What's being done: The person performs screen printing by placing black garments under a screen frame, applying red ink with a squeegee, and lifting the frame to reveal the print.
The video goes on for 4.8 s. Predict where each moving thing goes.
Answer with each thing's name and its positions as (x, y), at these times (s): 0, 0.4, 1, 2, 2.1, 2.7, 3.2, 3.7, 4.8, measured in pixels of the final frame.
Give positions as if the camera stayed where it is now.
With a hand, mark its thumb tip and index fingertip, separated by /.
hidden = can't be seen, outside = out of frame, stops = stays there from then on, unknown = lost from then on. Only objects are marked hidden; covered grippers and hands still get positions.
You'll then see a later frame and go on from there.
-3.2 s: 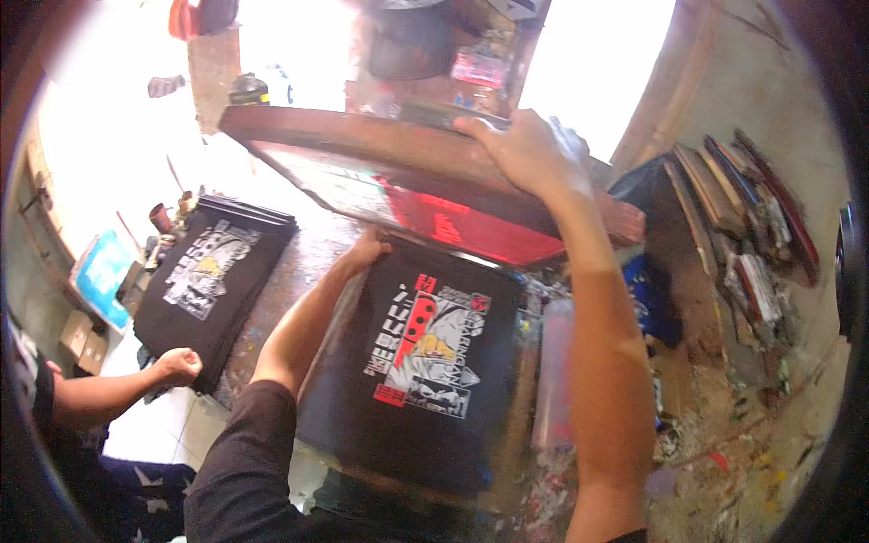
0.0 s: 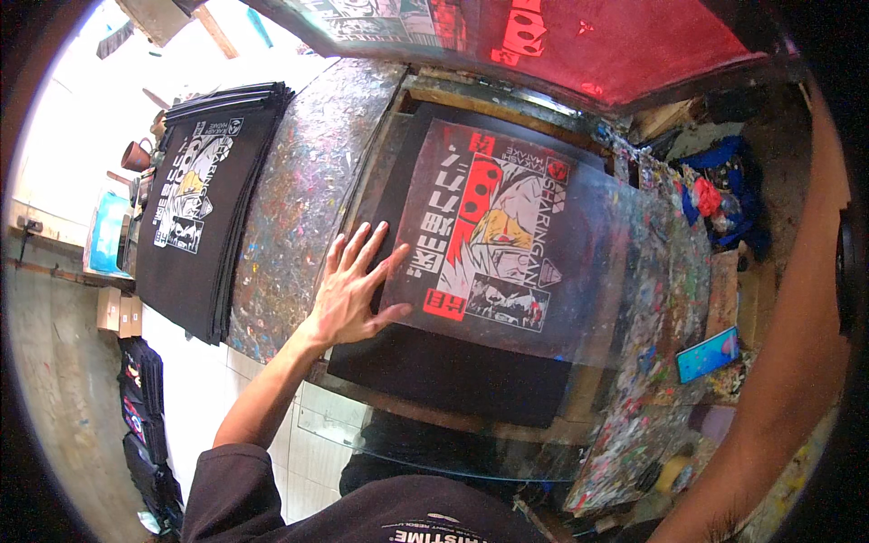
wooden screen printing frame: hidden hidden hidden (414, 50) (437, 171) (431, 213) (451, 227) (445, 212) (457, 219)
wooden squeegee: hidden hidden hidden outside (568, 187) (492, 245) (511, 131) (476, 242) (491, 348)
clear film with red print: (523, 238) (523, 245) hidden (655, 266) stops
black printed fabric piece: (468, 265) (476, 264) hidden (460, 321) (460, 321) hidden hidden hidden hidden

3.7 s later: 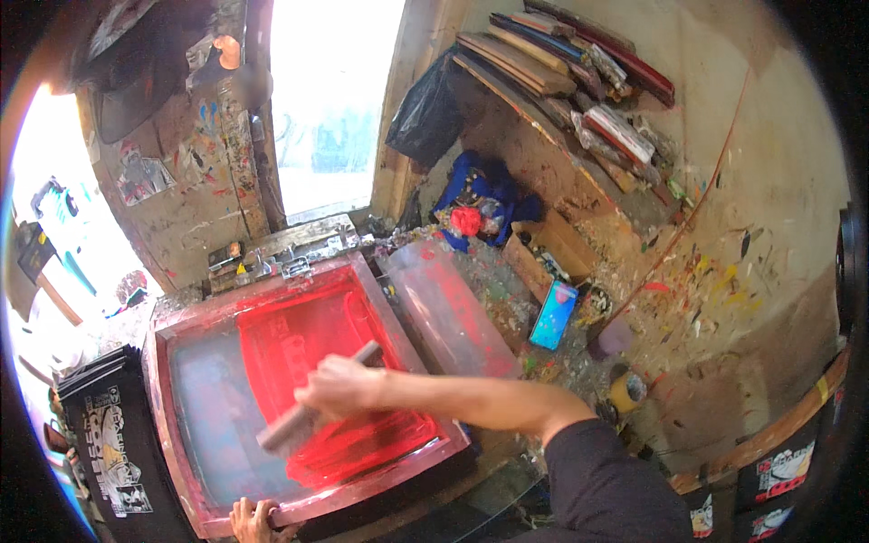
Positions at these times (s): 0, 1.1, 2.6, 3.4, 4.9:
wooden screen printing frame: (288, 391) (295, 392) (187, 224) (224, 231) (197, 218)
wooden squeegee: (319, 398) (370, 456) (207, 87) (274, 97) (210, 85)
clear film with red print: (448, 310) (448, 310) (448, 310) (448, 310) (355, 374)
black printed fabric piece: hidden hidden (256, 413) (152, 516) hidden
black printed fabric piece: hidden hidden (361, 347) (361, 347) (333, 404)
left hand: (287, 522)/(275, 505) (292, 522)/(260, 503) (116, 408)/(107, 406) (351, 515)/(321, 491) (323, 494)/(289, 451)
right hand: (320, 414)/(317, 395) (349, 480)/(371, 456) (203, 84)/(260, 96) (259, 89)/(315, 105) (205, 97)/(235, 75)

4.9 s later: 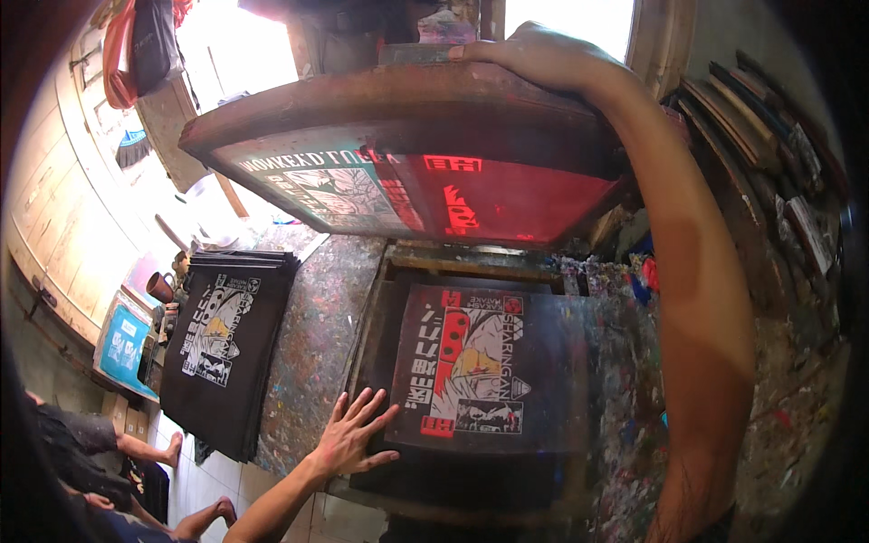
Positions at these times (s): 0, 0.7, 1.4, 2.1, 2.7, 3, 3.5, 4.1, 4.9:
wooden screen printing frame: (414, 170) (393, 171) (410, 185) (420, 200) (417, 364) (433, 363) (421, 354) (431, 359) (440, 355)
wooden squeegee: (448, 54) (451, 47) (449, 67) (447, 94) (460, 457) (459, 427) (464, 353) (472, 262) (459, 451)
clear film with red print: (496, 369) (478, 370) (479, 367) (597, 360) stops
black printed fabric piece: (462, 387) (444, 389) (449, 385) (468, 396) hidden hidden hidden hidden hidden
left hand: (398, 456)/(395, 406) (390, 456)/(384, 407) (396, 457)/(393, 406) (467, 363)/(442, 314) (356, 476)/(352, 450) (354, 469)/(349, 445) (337, 451)/(342, 434) (335, 471)/(345, 446) (344, 453)/(354, 436)
right hand: (446, 63)/(472, 53) (468, 46)/(495, 49) (474, 42)/(487, 41) (456, 104)/(524, 114) (441, 482)/(460, 462) (450, 431)/(454, 428) (453, 356)/(455, 348) (458, 274)/(466, 265) (446, 446)/(452, 439)

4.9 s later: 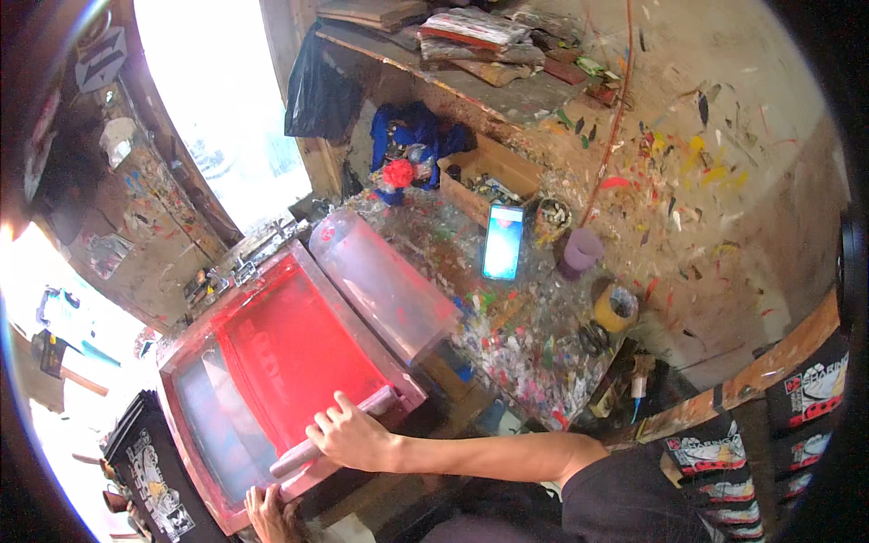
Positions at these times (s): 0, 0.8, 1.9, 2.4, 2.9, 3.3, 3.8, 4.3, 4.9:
wooden screen printing frame: (272, 377) (157, 268) (132, 281) (133, 283) (128, 282) (128, 278) (133, 279) (141, 288) (141, 283)
wooden squeegee: (337, 434) (113, 227) (101, 183) (102, 200) (92, 188) (89, 191) hidden hidden hidden
clear film with red print: (383, 282) (383, 282) (383, 282) (383, 282) (314, 354) (309, 356) (308, 355) (304, 355) (299, 355)
black printed fabric piece: hidden (302, 385) (161, 491) (162, 490) (162, 490) hidden hidden hidden hidden
black printed fabric piece: hidden hidden (286, 390) (296, 388) (309, 393) (306, 391) stops
left hand: (285, 501)/(277, 484) (396, 360)/(386, 337) (165, 455)/(141, 444) (296, 431)/(261, 408) (306, 447)/(272, 417) stops
right hand: (324, 439)/(322, 430) (95, 260)/(125, 218) (92, 193)/(153, 156) (98, 206)/(147, 155) (90, 192)/(118, 157) (92, 185)/(109, 160) stops

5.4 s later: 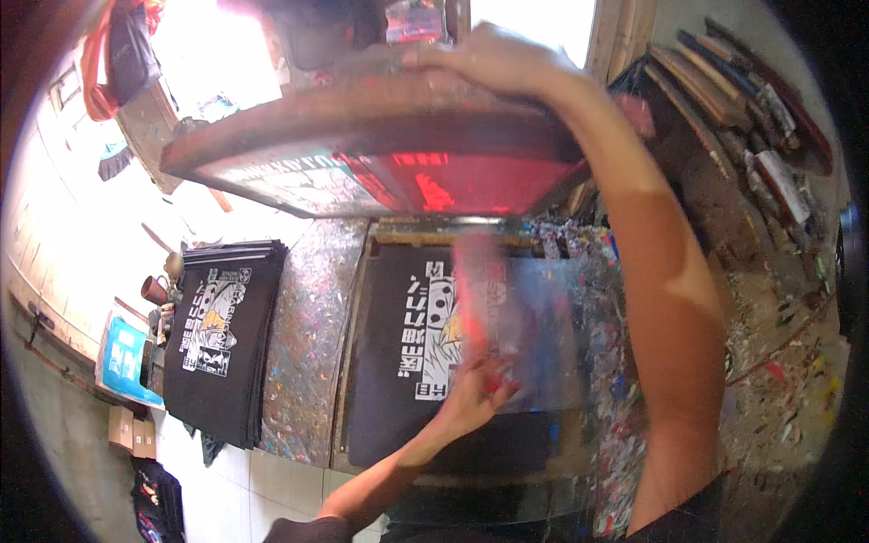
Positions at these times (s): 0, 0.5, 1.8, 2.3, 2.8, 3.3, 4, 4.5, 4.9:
wooden screen printing frame: (394, 163) (412, 325) (419, 327) (411, 221) (468, 155) (437, 177) (382, 160) (397, 152) (392, 141)
wooden squeegee: (414, 58) (468, 377) (470, 406) (471, 167) (493, 81) (477, 123) (414, 55) (417, 52) (405, 34)
clear film with red print: (516, 326) (666, 312) (666, 312) (666, 312) (666, 312) (666, 312) (666, 312) (508, 318) (484, 325)
black printed fabric piece: (441, 353) hidden hidden (456, 353) (454, 344) (466, 341) (239, 349) (250, 345) (250, 345)
left hand: (513, 388)/(512, 367) (350, 412)/(349, 405) (371, 437)/(357, 417) (496, 398)/(499, 384) (418, 247)/(427, 243) (421, 252)/(423, 234) (167, 321)/(146, 306) (431, 391)/(429, 360) (404, 391)/(396, 349)
right hand: (400, 61)/(441, 66) (446, 380)/(465, 366) (445, 423)/(469, 408) (423, 174)/(490, 148) (412, 104)/(469, 103) (419, 130)/(451, 119) (401, 66)/(466, 74) (411, 63)/(471, 67) (417, 34)/(444, 29)

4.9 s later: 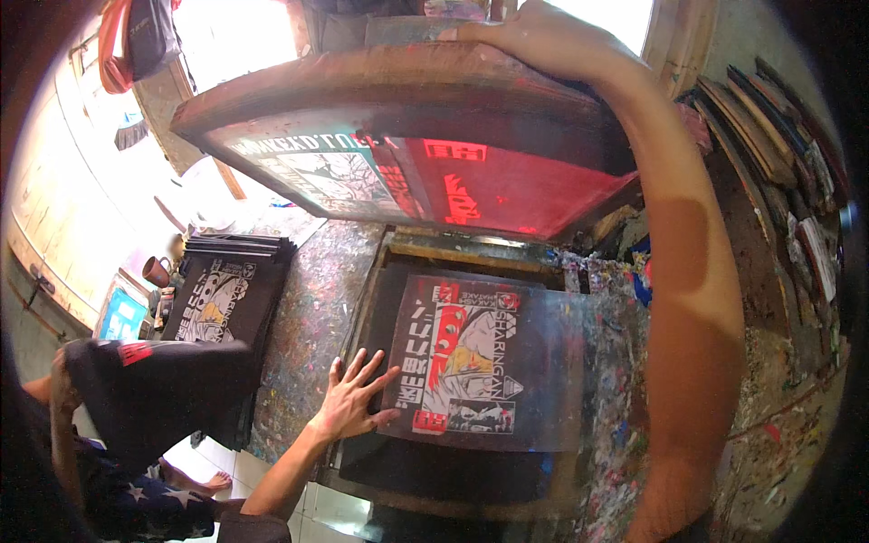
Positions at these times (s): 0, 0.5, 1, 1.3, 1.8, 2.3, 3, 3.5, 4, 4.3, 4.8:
wooden screen printing frame: (414, 156) (415, 152) (422, 172) (412, 174) (419, 174) (414, 171) (411, 330) (415, 351) stops
wooden squeegee: (441, 30) (441, 28) hidden hidden hidden hidden (471, 389) (463, 371) (470, 351) (475, 269) (460, 410)
clear film with red print: (492, 364) (488, 362) (495, 363) (485, 361) (488, 361) (490, 361) (612, 358) stops
black printed fabric piece: (455, 380) (455, 379) (454, 385) (446, 384) (449, 381) (452, 379) (435, 477) hidden hidden hidden hidden
right hand: (458, 32)/(487, 30) (452, 30)/(469, 5) (466, 16)/(487, 17) (462, 19)/(484, 17) (465, 17)/(497, 23) (460, 27)/(495, 30) (432, 399)/(468, 370) (458, 375)/(462, 373) (456, 362)/(471, 346) (511, 285)/(526, 271) (506, 402)/(523, 391)

